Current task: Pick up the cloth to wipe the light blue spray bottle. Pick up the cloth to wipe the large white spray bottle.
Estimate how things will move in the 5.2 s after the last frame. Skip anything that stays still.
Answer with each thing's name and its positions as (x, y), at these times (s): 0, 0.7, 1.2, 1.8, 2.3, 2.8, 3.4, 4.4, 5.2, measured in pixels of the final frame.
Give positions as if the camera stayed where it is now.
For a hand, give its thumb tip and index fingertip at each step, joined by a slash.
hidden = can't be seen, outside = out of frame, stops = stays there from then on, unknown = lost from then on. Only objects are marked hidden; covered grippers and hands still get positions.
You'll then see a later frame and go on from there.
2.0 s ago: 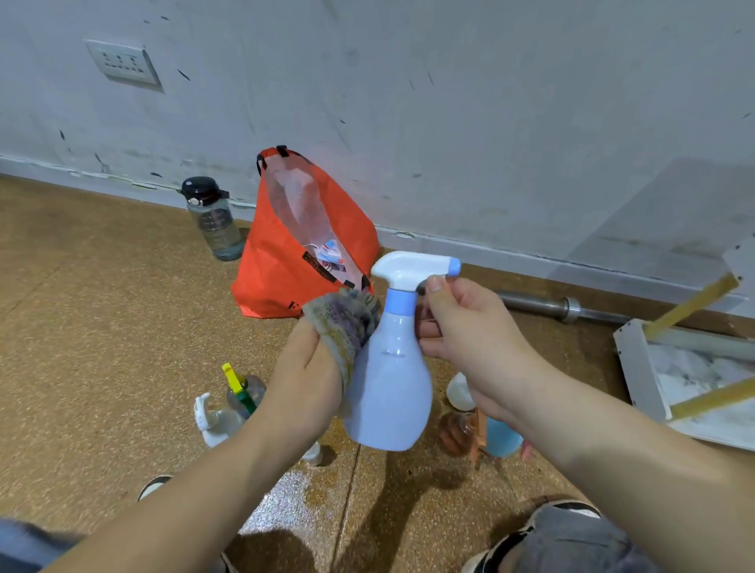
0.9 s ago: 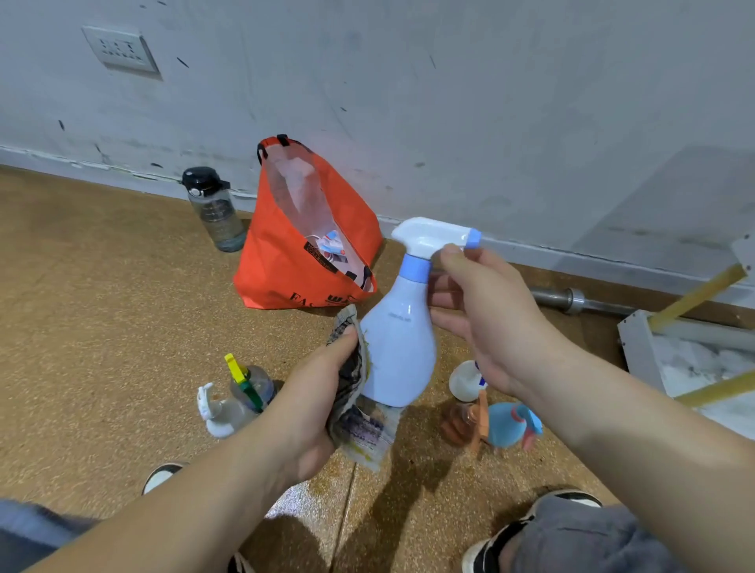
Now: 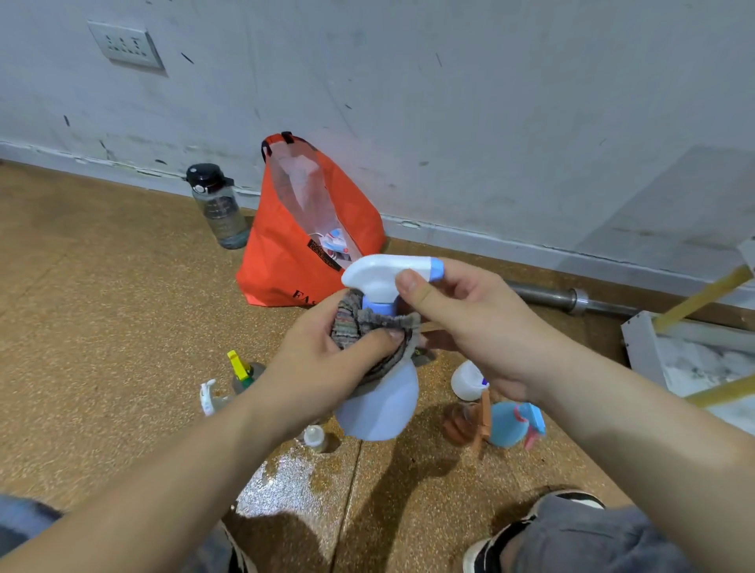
gray striped cloth: (372, 333) (373, 336) (360, 341) (348, 378) (399, 310) (366, 350) (405, 414) (376, 421) (200, 422)
light blue spray bottle: (380, 380) (400, 323) (391, 341) (395, 329) (396, 423) (414, 381) (437, 432) (431, 385) (431, 385)
left hand: (393, 335)/(397, 312) (372, 345)/(387, 303) (354, 339)/(371, 314) (354, 329)/(362, 335) (390, 340)/(406, 283) (364, 317)/(367, 326) (408, 392)/(391, 378) (378, 396)/(364, 393) (230, 401)/(202, 442)
right hand: (400, 278)/(389, 281) (416, 300)/(418, 325) (407, 317)/(411, 332) (404, 291)/(416, 308) (399, 367)/(387, 362) (406, 361)/(418, 364) (439, 417)/(446, 428) (409, 407)/(415, 415) (293, 403)/(291, 413)

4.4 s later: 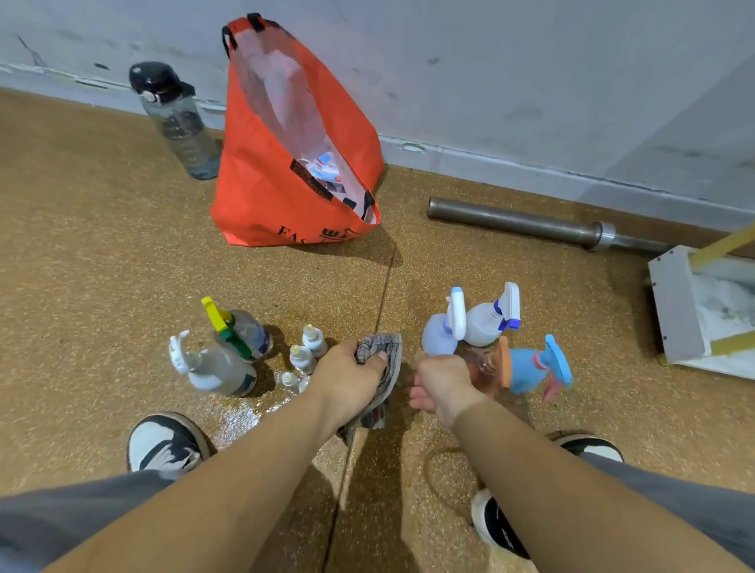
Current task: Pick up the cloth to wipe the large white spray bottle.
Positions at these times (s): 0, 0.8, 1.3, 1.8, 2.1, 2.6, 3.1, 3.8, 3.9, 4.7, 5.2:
gray striped cloth: (380, 376) (167, 384) (190, 392) (151, 467) (238, 493) (313, 337) (515, 286) (481, 291) (471, 320) (444, 177) (468, 190)
large white spray bottle with teal label: (216, 369) (216, 369) (209, 375) (208, 426) (328, 397) (438, 344) (452, 418) (439, 361) (448, 258) (437, 337) (436, 326)
left hand: (382, 348)/(365, 343) (200, 359)/(173, 406) (163, 348)/(158, 375) (183, 377)/(127, 416) (276, 374)/(200, 406) (374, 176)/(303, 285) (519, 248)/(477, 198) (478, 209)/(428, 277) (487, 237)/(427, 286) (445, 145)/(467, 181) unknown
right hand: (415, 357)/(421, 365) (280, 357)/(279, 369) (278, 357)/(277, 364) (222, 405)/(227, 379) (293, 403)/(295, 373) (429, 320)/(443, 324) (441, 375)/(456, 360) (458, 336)/(461, 346) (458, 349)/(434, 317) (454, 324)/(447, 322) (473, 314)/(459, 302)

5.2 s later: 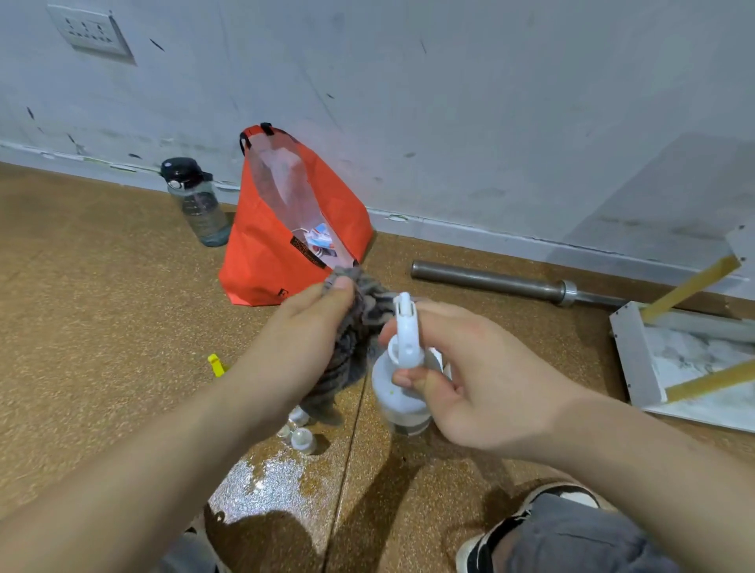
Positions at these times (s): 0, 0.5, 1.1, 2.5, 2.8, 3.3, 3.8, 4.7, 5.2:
gray striped cloth: (398, 294) (413, 301) (333, 297) (365, 337) (333, 296) (348, 293) (337, 325) (368, 328) (405, 327)
large white spray bottle with teal label: (402, 378) (399, 367) (383, 360) (384, 407) (363, 408) (379, 395) (418, 375) (434, 374) (436, 407)
right hand: (414, 369)/(408, 360) (435, 384)/(413, 378) (441, 411)/(385, 382) (408, 388)/(397, 385) (372, 362)/(367, 316) (390, 334)/(376, 330) (429, 301)/(400, 314) (408, 293)/(411, 313) (420, 339)/(388, 327)

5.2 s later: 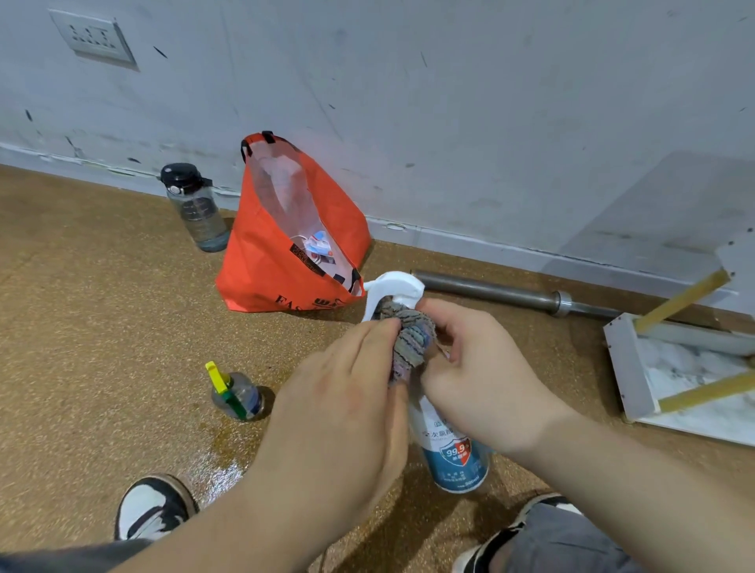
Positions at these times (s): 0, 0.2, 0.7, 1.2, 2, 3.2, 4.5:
gray striped cloth: (408, 339) (400, 334) (414, 344) (396, 336) (420, 343) (354, 312) (356, 335)
large white spray bottle with teal label: (439, 419) (436, 427) (435, 424) (424, 410) (426, 399) (393, 287) (397, 377)
left hand: (397, 383)/(396, 326) (403, 363)/(410, 325) (413, 386)/(409, 294) (401, 364)/(431, 307) (387, 373)/(428, 313) (399, 300)/(381, 328) (367, 281)/(392, 284)
right hand: (423, 351)/(391, 339) (420, 347)/(392, 333) (402, 355)/(384, 338) (415, 334)/(395, 332) (427, 331)/(400, 327) (383, 327)/(373, 306) (394, 321)/(373, 318)

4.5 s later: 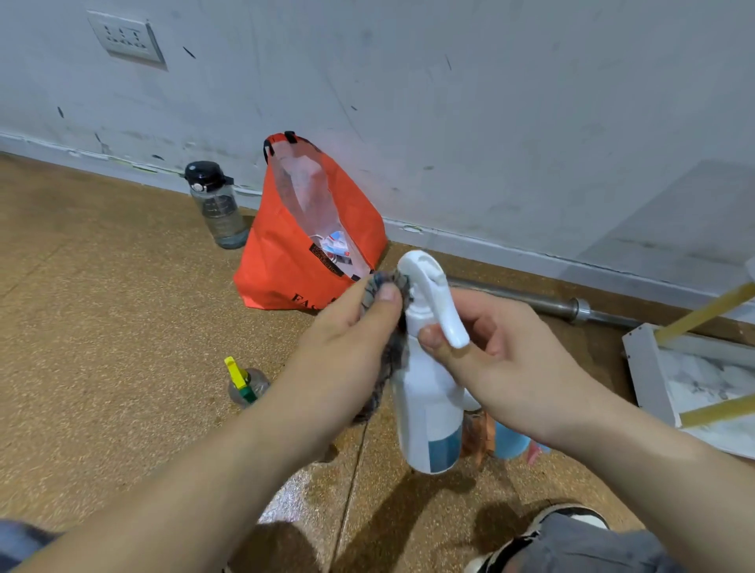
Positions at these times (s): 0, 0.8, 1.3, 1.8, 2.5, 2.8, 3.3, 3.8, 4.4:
gray striped cloth: (387, 337) (373, 347) (396, 370) (446, 324) (444, 321) (399, 389) (393, 370) (370, 427) (431, 315)
large white spray bottle with teal label: (427, 380) (447, 369) (438, 372) (453, 372) (460, 345) (457, 336) (452, 326) (435, 340) (462, 335)
left hand: (400, 283)/(424, 287) (364, 275)/(385, 287) (409, 310)/(432, 307) (446, 344)/(438, 284) (446, 343)/(456, 303) (399, 344)/(420, 350) (399, 325)/(415, 325) (384, 330)/(403, 356) (439, 350)/(438, 309)
right hand: (424, 324)/(404, 320) (455, 278)/(448, 292) (432, 293)/(453, 313) (452, 262)/(457, 285) (441, 277)/(444, 293) (483, 242)/(491, 267) (487, 250)/(485, 269) (474, 251)/(453, 278) (454, 257)/(476, 298)

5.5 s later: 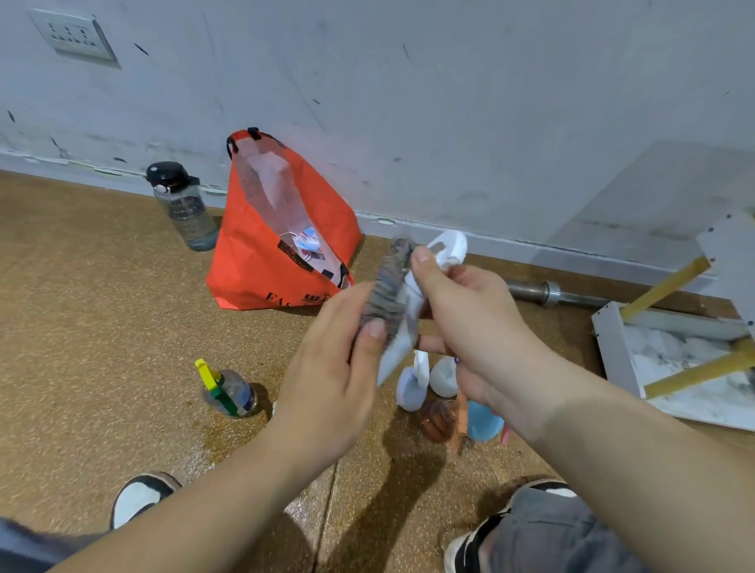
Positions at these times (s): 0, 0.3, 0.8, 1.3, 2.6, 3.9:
gray striped cloth: (386, 295) (344, 369) (345, 352) (365, 385) (345, 407) (376, 299)
large white spray bottle with teal label: (406, 321) (398, 324) (385, 341) (401, 336) (390, 344) (416, 291)
left hand: (373, 322)/(385, 288) (341, 325)/(352, 319) (340, 303)/(366, 306) (355, 341)/(370, 329) (356, 347)/(370, 367) (375, 334)/(367, 287)
right hand: (415, 248)/(401, 282) (429, 241)/(417, 263) (393, 237)/(405, 287) (410, 236)/(419, 284) (404, 240)/(408, 281) (436, 228)/(427, 270)

